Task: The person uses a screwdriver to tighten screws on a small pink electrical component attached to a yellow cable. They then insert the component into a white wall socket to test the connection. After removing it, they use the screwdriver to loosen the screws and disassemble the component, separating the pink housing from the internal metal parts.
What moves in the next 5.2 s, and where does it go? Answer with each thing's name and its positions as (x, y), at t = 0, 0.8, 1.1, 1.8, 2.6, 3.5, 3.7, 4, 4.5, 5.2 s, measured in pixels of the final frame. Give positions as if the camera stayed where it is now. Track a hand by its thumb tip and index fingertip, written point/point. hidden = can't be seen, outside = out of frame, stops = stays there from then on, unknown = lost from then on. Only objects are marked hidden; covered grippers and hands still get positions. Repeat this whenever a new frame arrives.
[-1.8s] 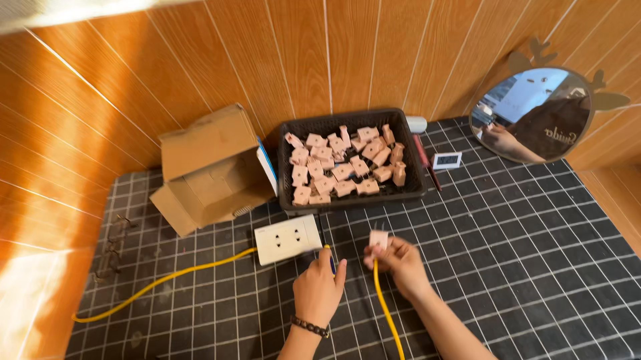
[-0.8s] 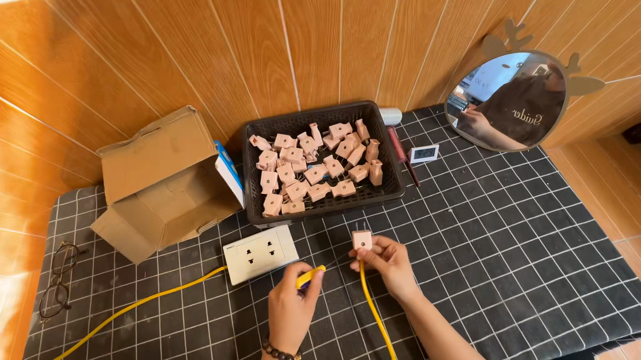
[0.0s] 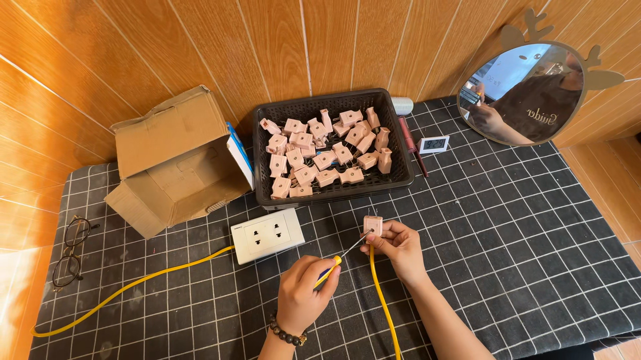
yellow and blue screwdriver: (334, 263) (332, 257) (331, 255) (336, 250) (337, 253) (336, 255) (339, 251) (340, 253) (339, 258) (335, 252)
left hand: (337, 267)/(334, 262) (332, 261)/(335, 251) (332, 259)/(330, 248) (332, 258)/(339, 246) (334, 258)/(335, 247) (331, 259)/(326, 239) (331, 260)/(342, 252) (334, 260)/(342, 250) (339, 266)/(349, 262) (338, 259)/(337, 245)
right hand: (368, 237)/(369, 232) (367, 239)/(375, 239) (368, 238)/(377, 239) (369, 236)/(378, 238) (370, 235)/(377, 234) (372, 234)/(377, 233) (371, 235)/(377, 234) (373, 235)/(379, 231) (373, 235)/(378, 232) (378, 232)/(382, 225)

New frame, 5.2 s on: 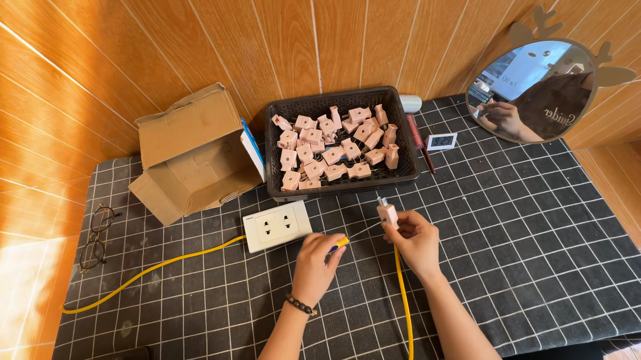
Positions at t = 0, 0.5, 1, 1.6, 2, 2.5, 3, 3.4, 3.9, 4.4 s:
yellow and blue screwdriver: (342, 243) (357, 266) stops
pink plug with yellow cable: (388, 214) (376, 228) (352, 266) (287, 257) (218, 265) (238, 248) (314, 216) (324, 221) stops
white socket box with yellow cord: (277, 225) (277, 225) (277, 225) (277, 225) (277, 225) (299, 226) (339, 225) stops
left hand: (344, 249)/(344, 236) (358, 262)/(360, 243) (344, 260)/(358, 252) (279, 275)/(291, 259) (228, 280)/(213, 265) (236, 259)/(230, 244) (320, 223)/(319, 207) (333, 229)/(332, 210) (336, 248)/(321, 212) (336, 248)/(316, 204)
right hand: (384, 225)/(389, 218) (379, 231)/(367, 222) (356, 254)/(351, 270) (290, 342)/(279, 348) (307, 236)/(316, 224) (317, 219)/(327, 224) (358, 221)/(365, 228) (359, 223)/(364, 224) (360, 222)/(361, 197) (360, 222)/(358, 200)

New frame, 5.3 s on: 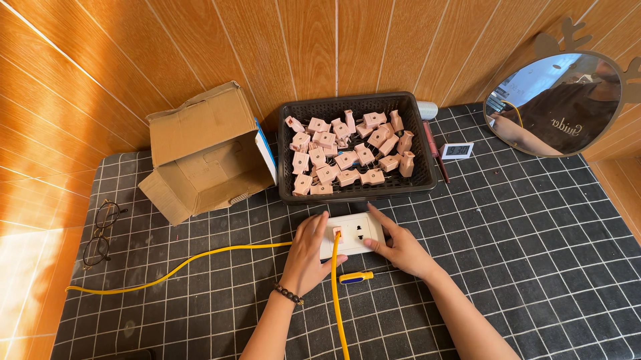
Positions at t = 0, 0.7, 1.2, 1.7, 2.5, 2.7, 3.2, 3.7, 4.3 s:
left hand: (345, 256)/(327, 212) (346, 256)/(334, 223) (346, 256)/(333, 221) (346, 257)/(332, 215) (345, 256)/(333, 222) (345, 256)/(330, 213) (345, 256)/(330, 212) (345, 256)/(330, 213) (345, 255)/(334, 221)
right hand: (367, 239)/(369, 206) (361, 254)/(362, 208) stops

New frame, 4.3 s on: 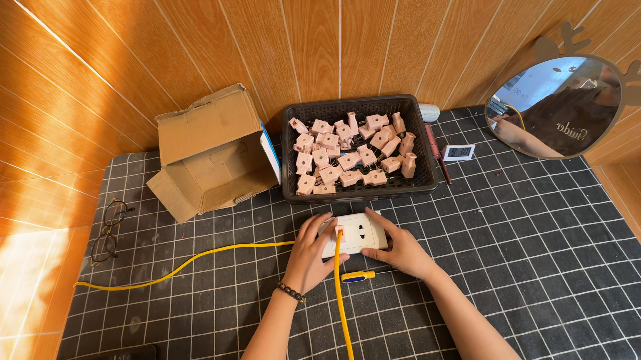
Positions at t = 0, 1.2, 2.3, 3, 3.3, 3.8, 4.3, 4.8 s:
yellow and blue screwdriver: (366, 275) (366, 275) (366, 275) (366, 275) (366, 275) (360, 277) (398, 227) (406, 223)
pink plug with yellow cable: (340, 231) (340, 231) (337, 232) (337, 231) (331, 234) (322, 236) (324, 237) (317, 240)
white socket box with yellow cord: (352, 233) (350, 234) (351, 234) (351, 233) (348, 234) (338, 233) (341, 232) (332, 239)
left hand: (347, 255)/(336, 221) (347, 255)/(333, 214) (347, 255)/(335, 218) (347, 255)/(335, 221) (347, 258)/(329, 219) (327, 260)/(318, 220) (327, 259)/(320, 221) (315, 267)/(312, 223)
right hand: (363, 252)/(367, 208) (362, 251)/(371, 205) (363, 251)/(369, 208) (363, 251)/(373, 204) (370, 253)/(381, 205) (354, 289)/(350, 269) (400, 239)/(396, 229) (402, 227)/(411, 219)

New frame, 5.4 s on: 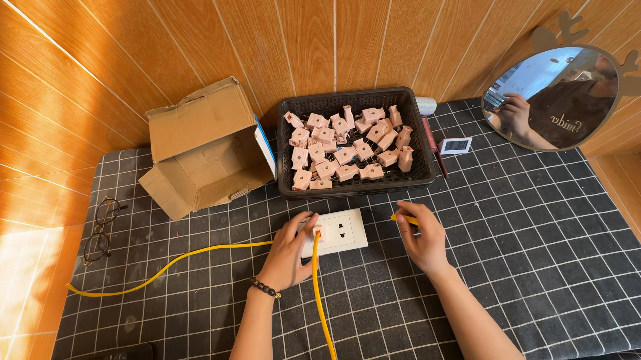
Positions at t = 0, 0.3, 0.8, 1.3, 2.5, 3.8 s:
right hand: (401, 214)/(400, 203) (396, 217)/(400, 200) (392, 221)/(396, 205) (389, 219)/(388, 209) stops

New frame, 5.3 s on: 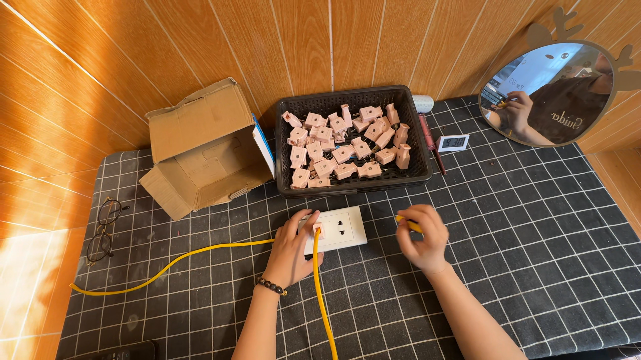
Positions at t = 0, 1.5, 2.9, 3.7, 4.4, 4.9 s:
yellow and blue screwdriver: (407, 222) (479, 188) (430, 196) stops
pink plug with yellow cable: (317, 230) (317, 229) (331, 234) stops
left hand: (320, 254)/(318, 213) (319, 254)/(318, 213) (342, 261)/(327, 213) stops
right hand: (406, 217)/(398, 215) (477, 184)/(481, 180) (353, 255)/(356, 206) (354, 252)/(352, 212) stops

